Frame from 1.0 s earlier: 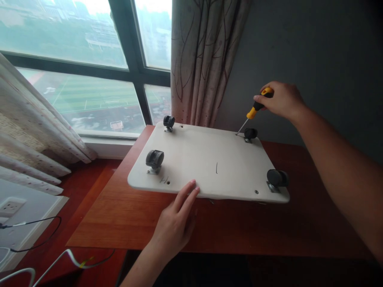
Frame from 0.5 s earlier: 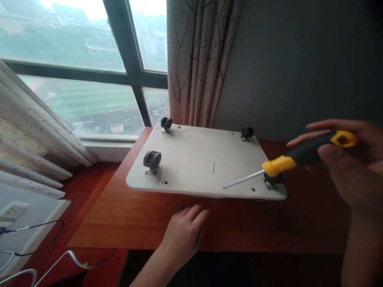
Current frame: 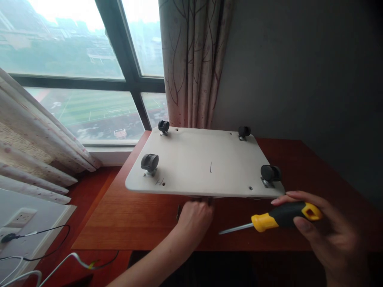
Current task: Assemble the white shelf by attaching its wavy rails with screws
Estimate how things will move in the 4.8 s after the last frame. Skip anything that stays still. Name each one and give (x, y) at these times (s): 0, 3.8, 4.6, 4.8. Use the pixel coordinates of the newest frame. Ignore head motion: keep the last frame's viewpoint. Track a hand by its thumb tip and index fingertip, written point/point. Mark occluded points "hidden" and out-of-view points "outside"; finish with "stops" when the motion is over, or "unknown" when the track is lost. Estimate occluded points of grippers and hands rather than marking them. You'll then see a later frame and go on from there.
yellow and black screwdriver: (274, 218) hidden (149, 145) (150, 144)
long dark metal screw: (208, 201) (208, 201) (164, 183) (165, 183)
right hand: (293, 212)/(289, 197) (247, 215)/(242, 224) (286, 191)/(283, 192) (284, 191)/(282, 187)

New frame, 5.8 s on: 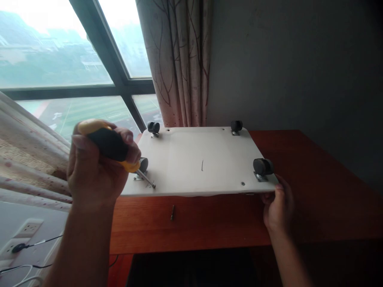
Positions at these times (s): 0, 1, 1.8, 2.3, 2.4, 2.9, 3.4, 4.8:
yellow and black screwdriver: (121, 155) hidden (126, 154) (130, 152) (127, 152) (126, 152) (126, 153) (124, 156)

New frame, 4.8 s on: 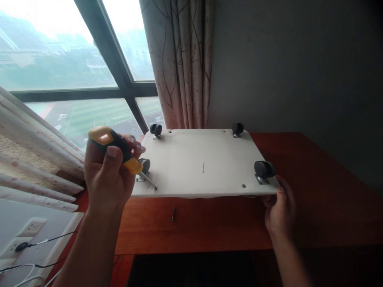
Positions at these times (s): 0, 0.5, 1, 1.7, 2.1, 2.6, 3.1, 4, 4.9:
yellow and black screwdriver: (126, 157) (130, 155) (126, 159) (128, 159) (130, 159) (133, 160) (133, 160) (135, 152) (127, 167)
left hand: (114, 148)/(122, 138) (117, 146)/(121, 134) (111, 154)/(121, 139) (92, 150)/(120, 135) (122, 157)/(118, 140) (106, 157)/(127, 142) (106, 158)/(131, 138) (111, 144)/(134, 132) (100, 162)/(125, 143)

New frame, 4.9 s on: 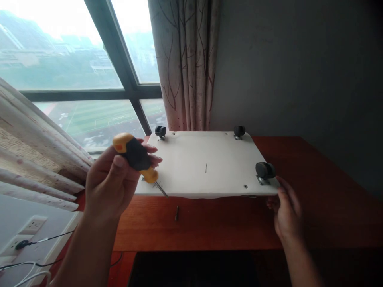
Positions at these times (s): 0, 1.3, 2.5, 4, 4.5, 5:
yellow and black screwdriver: (142, 164) (110, 180) (157, 105) hidden (166, 106) (166, 105)
long dark metal screw: (177, 213) (172, 218) (169, 132) hidden (173, 133) (174, 131)
left hand: (122, 159)/(140, 143) (108, 182)/(100, 164) (160, 96)/(152, 89) unknown
right hand: (279, 187)/(277, 179) (177, 217)/(176, 220) (205, 131)/(205, 127) (279, 183)/(277, 175) (281, 184)/(279, 174) (276, 186)/(277, 175)

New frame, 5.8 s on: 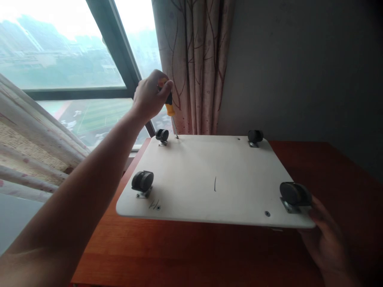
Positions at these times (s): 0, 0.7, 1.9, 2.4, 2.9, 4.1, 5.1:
left hand: (173, 89)/(170, 84) (171, 97)/(168, 93) (172, 101)/(171, 95) (173, 103)/(173, 91) (173, 102)/(169, 95) (171, 101)/(171, 93) (180, 105)/(180, 91)

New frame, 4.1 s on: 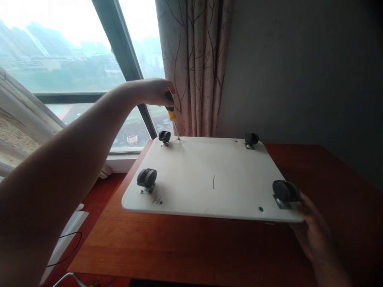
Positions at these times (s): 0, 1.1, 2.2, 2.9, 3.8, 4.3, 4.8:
left hand: (174, 107)/(174, 99) (182, 110)/(182, 97) (185, 99)/(177, 101) (179, 106)/(176, 94) (182, 109)/(176, 99) (179, 102)/(171, 98) (178, 101)/(175, 93)

